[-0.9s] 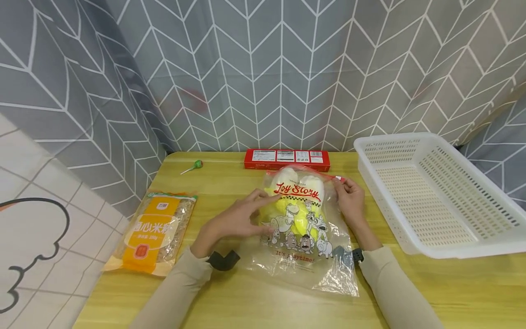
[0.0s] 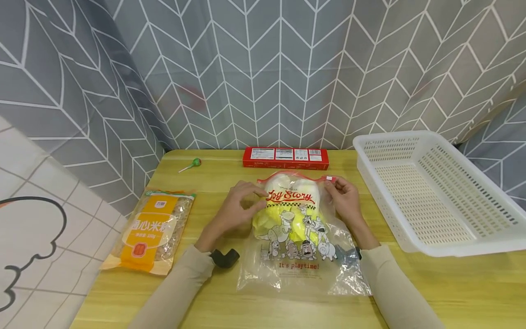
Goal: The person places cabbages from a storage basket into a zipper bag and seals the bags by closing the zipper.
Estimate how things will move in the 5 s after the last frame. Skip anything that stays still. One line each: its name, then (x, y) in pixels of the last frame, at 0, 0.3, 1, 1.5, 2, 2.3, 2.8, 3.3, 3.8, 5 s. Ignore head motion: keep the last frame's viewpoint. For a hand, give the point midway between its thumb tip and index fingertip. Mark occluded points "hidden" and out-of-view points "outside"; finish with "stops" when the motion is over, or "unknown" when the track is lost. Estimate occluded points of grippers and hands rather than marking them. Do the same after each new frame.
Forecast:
clear Toy Story zipper bag with cabbages: (293, 227) (290, 227) (291, 227) (285, 222) (269, 179) (268, 170) (271, 181) (269, 184) (270, 185) (268, 188)
left hand: (265, 200) (251, 189) (257, 188) (244, 175) (214, 143) (206, 137) (211, 145) stops
right hand: (323, 183) (320, 182) (320, 185) (325, 175) (326, 136) (326, 126) (327, 138) (329, 142) (331, 143) (322, 146)

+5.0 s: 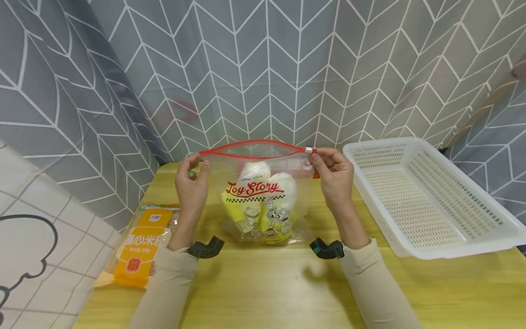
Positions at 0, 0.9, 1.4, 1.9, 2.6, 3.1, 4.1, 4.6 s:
clear Toy Story zipper bag with cabbages: (260, 196) (264, 199) (270, 202) (270, 204) (270, 206) (273, 205) stops
left hand: (202, 158) (268, 152) (297, 153) (299, 158) (297, 157) (300, 155) (305, 160) (300, 160)
right hand: (310, 153) (307, 156) (304, 159) (301, 160) (304, 159) (307, 157) stops

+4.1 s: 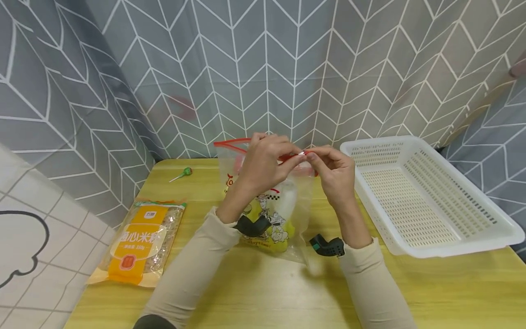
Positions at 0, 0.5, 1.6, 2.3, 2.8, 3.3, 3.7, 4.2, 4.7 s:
clear Toy Story zipper bag with cabbages: (272, 204) (271, 204) (268, 205) (272, 202) (271, 203) (269, 204) (268, 204) (272, 204) (270, 232)
left hand: (302, 157) (297, 158) (266, 157) (252, 158) (240, 159) (221, 162) (215, 164) (226, 168) (227, 191)
right hand: (306, 154) (307, 152) (319, 149) (324, 147) (325, 148) (329, 148) (328, 148) (306, 169) (299, 202)

